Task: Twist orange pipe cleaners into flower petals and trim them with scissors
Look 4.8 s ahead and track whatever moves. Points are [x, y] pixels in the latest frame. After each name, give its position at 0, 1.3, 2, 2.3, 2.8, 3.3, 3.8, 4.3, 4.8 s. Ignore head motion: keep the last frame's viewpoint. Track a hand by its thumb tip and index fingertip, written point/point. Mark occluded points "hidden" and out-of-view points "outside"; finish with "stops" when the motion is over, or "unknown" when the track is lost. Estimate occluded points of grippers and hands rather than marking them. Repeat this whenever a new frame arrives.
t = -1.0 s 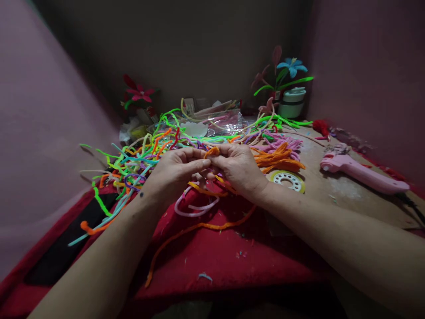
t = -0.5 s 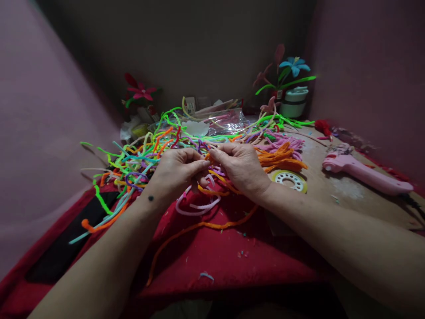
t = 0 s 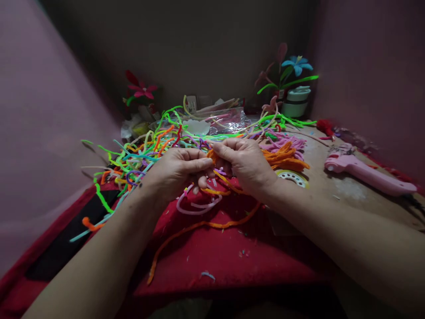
orange pipe cleaner petal: [212, 156] [212, 151] [217, 151] [217, 151] [216, 144] [214, 149] [203, 161] [206, 169] [211, 171]
left hand: [216, 164]/[212, 172] [220, 163]/[215, 168] [221, 162]/[214, 171] [220, 163]/[218, 168] [217, 158]/[211, 159] [213, 155]/[207, 162] [206, 157]/[211, 157] [207, 158]/[209, 165] [211, 154]/[210, 162]
right hand: [211, 144]/[219, 161] [208, 152]/[213, 159] [213, 146]/[221, 154] [214, 145]/[222, 152] [208, 151]/[217, 160] [207, 153]/[214, 160] [201, 167]/[203, 174] [200, 169]/[208, 177] [204, 167]/[214, 172]

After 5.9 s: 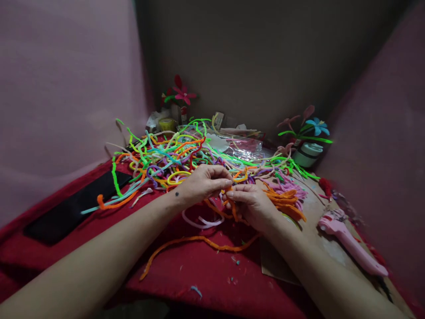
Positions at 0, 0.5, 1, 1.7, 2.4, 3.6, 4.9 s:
orange pipe cleaner petal: [231, 197] [230, 201] [230, 204] [235, 187] [234, 188] [237, 191] [236, 185]
left hand: [233, 183]/[233, 185] [232, 184]/[230, 190] [231, 184]/[231, 189] [233, 188]/[227, 192] [229, 190]/[229, 195] [233, 194]/[235, 197] [233, 191]/[231, 195]
right hand: [226, 195]/[226, 199] [230, 193]/[224, 199] [230, 195]/[224, 200] [237, 186]/[237, 186] [233, 191]/[234, 193] [237, 196]/[240, 198] [233, 193]/[235, 201]

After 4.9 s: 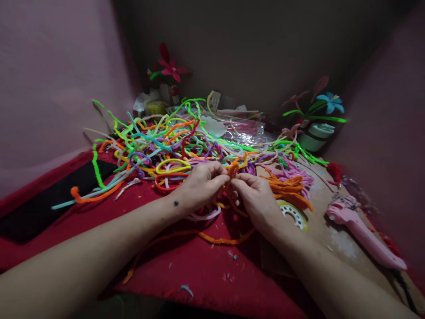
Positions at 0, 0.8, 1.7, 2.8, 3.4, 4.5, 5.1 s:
orange pipe cleaner petal: [232, 172] [223, 189] [220, 199] [230, 180] [233, 177] [241, 172] [241, 169]
left hand: [229, 179]/[226, 184] [232, 179]/[230, 183] [230, 179]/[229, 185] [234, 176]/[226, 184] [223, 185]/[222, 187] [237, 190]/[234, 194] [239, 180]/[233, 189]
right hand: [229, 182]/[232, 191] [220, 187]/[221, 197] [221, 193]/[231, 202] [225, 185]/[229, 195] [227, 178]/[237, 194] [234, 175]/[234, 182] [241, 167]/[242, 178]

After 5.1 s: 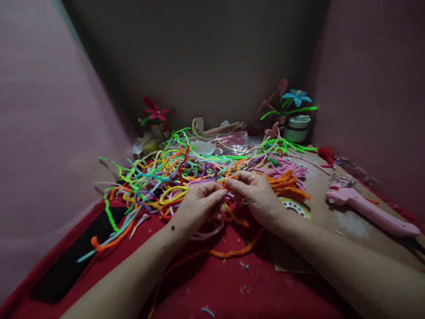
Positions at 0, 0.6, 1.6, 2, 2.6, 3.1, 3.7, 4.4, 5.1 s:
left hand: [230, 191]/[228, 200] [229, 193]/[224, 202] [228, 192]/[225, 202] [228, 188]/[225, 200] [230, 191]/[227, 199] [230, 192]/[227, 200] [232, 196]/[226, 201] [227, 190]/[224, 196] [228, 191]/[222, 190]
right hand: [228, 179]/[233, 188] [228, 180]/[231, 191] [231, 175]/[234, 186] [228, 180]/[229, 185] [223, 188]/[225, 192] [225, 189]/[228, 195] [228, 179]/[230, 189] [224, 185]/[226, 191] [225, 190]/[226, 194]

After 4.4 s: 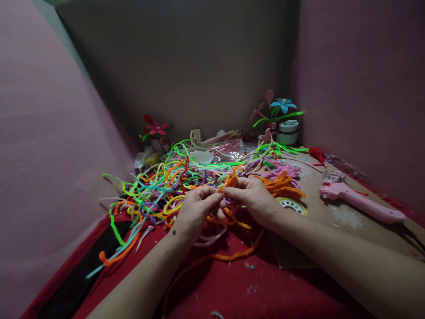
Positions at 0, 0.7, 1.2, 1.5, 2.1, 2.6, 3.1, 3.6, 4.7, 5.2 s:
orange pipe cleaner petal: [230, 183] [229, 184] [231, 183] [229, 186] [228, 189] [231, 186] [229, 184] [230, 184] [210, 180] [264, 160]
left hand: [226, 194]/[225, 200] [227, 194]/[222, 195] [226, 208]/[230, 204] [226, 196]/[223, 200] [229, 200]/[224, 205] [223, 197]/[223, 204] [225, 198]/[226, 211] [229, 198]/[225, 210] [215, 185]/[212, 189] [259, 158]/[255, 163]
right hand: [223, 189]/[226, 195] [225, 194]/[226, 198] [226, 193]/[231, 200] [227, 194]/[225, 199] [227, 195]/[227, 205] [225, 193]/[232, 199] [225, 194]/[224, 197] [227, 191]/[229, 198] [229, 185]/[228, 192] [221, 216]/[236, 230]

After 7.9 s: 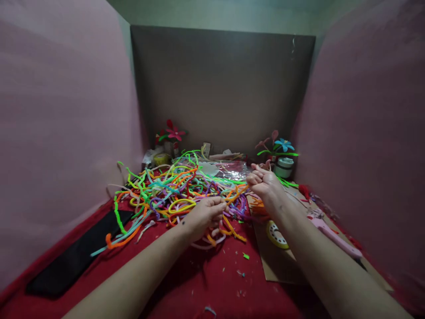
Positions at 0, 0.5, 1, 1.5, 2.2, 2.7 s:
long orange pipe cleaner: [229, 200] [240, 202] [237, 197] [254, 222] [273, 229] [280, 230]
left hand: [230, 203]/[225, 210] [235, 216]/[231, 223] [227, 211]/[224, 218] [222, 199]/[215, 207] [216, 203]/[214, 208] [194, 201]/[198, 203]
right hand: [256, 168]/[260, 167] [263, 148]/[259, 148] [274, 156]/[276, 155] [302, 153]/[307, 140] [227, 206]/[222, 210] [229, 217]/[226, 220]

